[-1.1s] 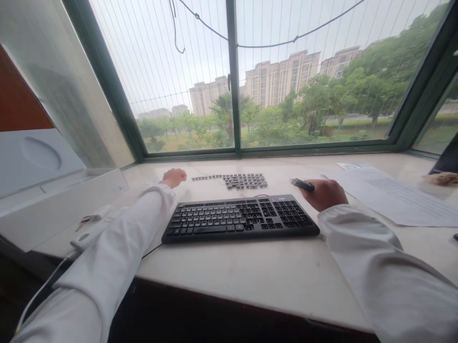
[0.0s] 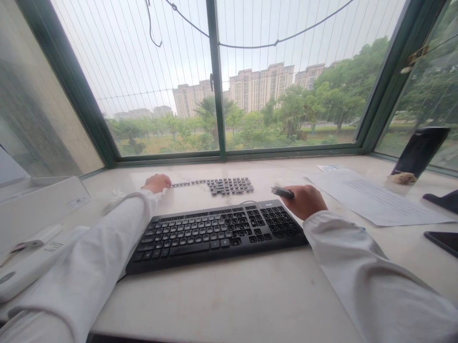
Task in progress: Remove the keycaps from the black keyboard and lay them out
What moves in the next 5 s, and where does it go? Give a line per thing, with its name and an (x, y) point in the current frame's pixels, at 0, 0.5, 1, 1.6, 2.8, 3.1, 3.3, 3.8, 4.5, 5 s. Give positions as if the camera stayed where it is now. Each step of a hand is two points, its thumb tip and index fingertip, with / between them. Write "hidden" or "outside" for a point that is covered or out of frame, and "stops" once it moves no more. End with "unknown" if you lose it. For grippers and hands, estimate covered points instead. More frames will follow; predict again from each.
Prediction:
dark handheld prying tool: (283, 192) (283, 193) (283, 191) (286, 192) hidden hidden (183, 186) (181, 186) (142, 195) (143, 195)
left hand: (169, 187)/(170, 185) (170, 187)/(170, 185) (165, 188)/(167, 186) (178, 199)/(178, 199) (146, 223)/(152, 223) (149, 222)/(154, 222) (149, 222)/(154, 223) (149, 221)/(153, 222) (144, 223)/(152, 222) (144, 223)/(150, 224)

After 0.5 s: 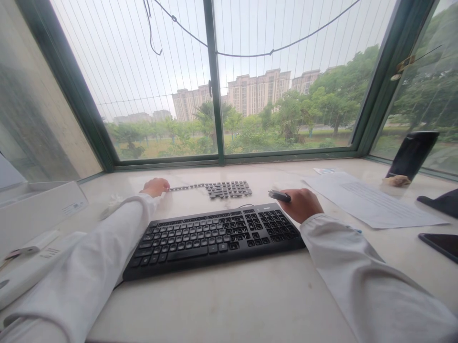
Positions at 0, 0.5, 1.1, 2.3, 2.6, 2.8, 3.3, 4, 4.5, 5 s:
dark handheld prying tool: (280, 196) (280, 194) (283, 195) hidden hidden (181, 190) (179, 190) (140, 200) stops
left hand: (168, 190)/(169, 188) (163, 192)/(166, 190) (176, 203)/(176, 203) (143, 228)/(150, 227) (146, 226)/(152, 227) (146, 226)/(152, 227) (146, 226)/(151, 227) (142, 227)/(149, 227) stops

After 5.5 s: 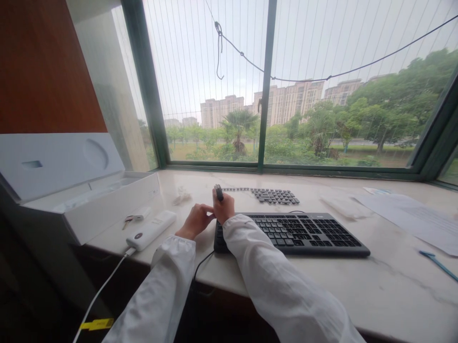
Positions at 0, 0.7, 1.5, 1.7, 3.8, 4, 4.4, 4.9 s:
dark handheld prying tool: (219, 193) (216, 196) (214, 196) (212, 197) (245, 190) (242, 190) (236, 189) (222, 194)
right hand: (215, 192)/(215, 204) (213, 194)/(214, 205) (213, 197)/(211, 206) (211, 197)/(210, 206) (236, 184)/(230, 192) (233, 187)/(231, 195) (227, 187)/(225, 197) (216, 192)/(217, 205)

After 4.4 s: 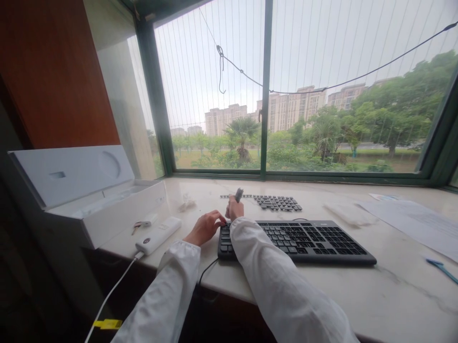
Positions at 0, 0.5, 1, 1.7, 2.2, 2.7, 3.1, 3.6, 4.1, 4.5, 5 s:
dark handheld prying tool: (238, 196) (225, 201) (220, 208) (242, 206) (353, 214) (359, 217) (363, 217) (355, 218) stops
small black keycap: hidden hidden hidden (217, 216) (217, 211) (217, 207) (217, 203) (217, 199) stops
left hand: (222, 222)/(225, 223) (221, 224)/(225, 223) (217, 223)/(218, 226) (217, 215)/(220, 216) (217, 215)/(216, 217) (219, 207)/(219, 206) (216, 196)/(216, 196) stops
right hand: (230, 194)/(228, 204) (219, 199)/(219, 212) (213, 204)/(216, 216) (236, 197)/(241, 206) (352, 214)/(342, 208) (351, 218)/(355, 224) (356, 215)/(359, 222) (349, 216)/(350, 223) (350, 215)/(350, 221) (350, 215)/(354, 223) (350, 216)/(347, 220)

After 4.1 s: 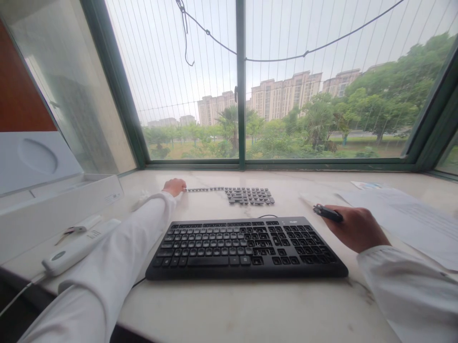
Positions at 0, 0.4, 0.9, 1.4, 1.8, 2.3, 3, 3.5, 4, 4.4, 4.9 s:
dark handheld prying tool: (328, 213) (330, 213) (326, 213) (326, 213) (325, 213) (324, 212) (320, 211) (320, 212) (326, 210) (299, 202) (265, 193)
left hand: (185, 190)/(185, 189) (182, 190)/(185, 190) (184, 190)/(185, 190) (183, 189)/(185, 189) (184, 190)/(185, 190) (183, 190)/(185, 190) (185, 186)/(184, 185) (229, 225)/(227, 205) (232, 206)/(228, 206) (226, 215)/(222, 216) (230, 227)/(232, 229)

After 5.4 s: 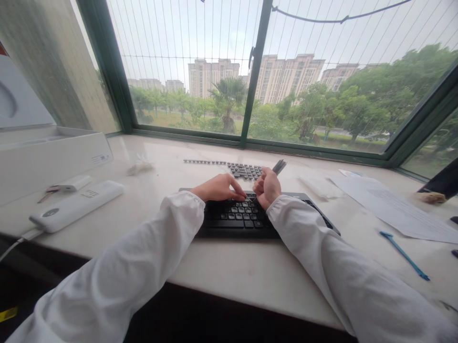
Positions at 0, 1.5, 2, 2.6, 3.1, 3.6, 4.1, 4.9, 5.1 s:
dark handheld prying tool: (278, 169) hidden (271, 168) (253, 175) (248, 187) (248, 178) (246, 185) (252, 181) (250, 179)
small black keycap: hidden (247, 200) (247, 200) hidden hidden (236, 175) (245, 175) (230, 174) (227, 173)
left hand: (245, 200)/(245, 196) (246, 200)/(247, 196) (245, 200)/(246, 196) (244, 198)/(242, 197) (242, 193)/(240, 195) (244, 177)/(240, 177) (243, 176)/(241, 176) (231, 176)/(230, 173) (227, 176)/(226, 173)

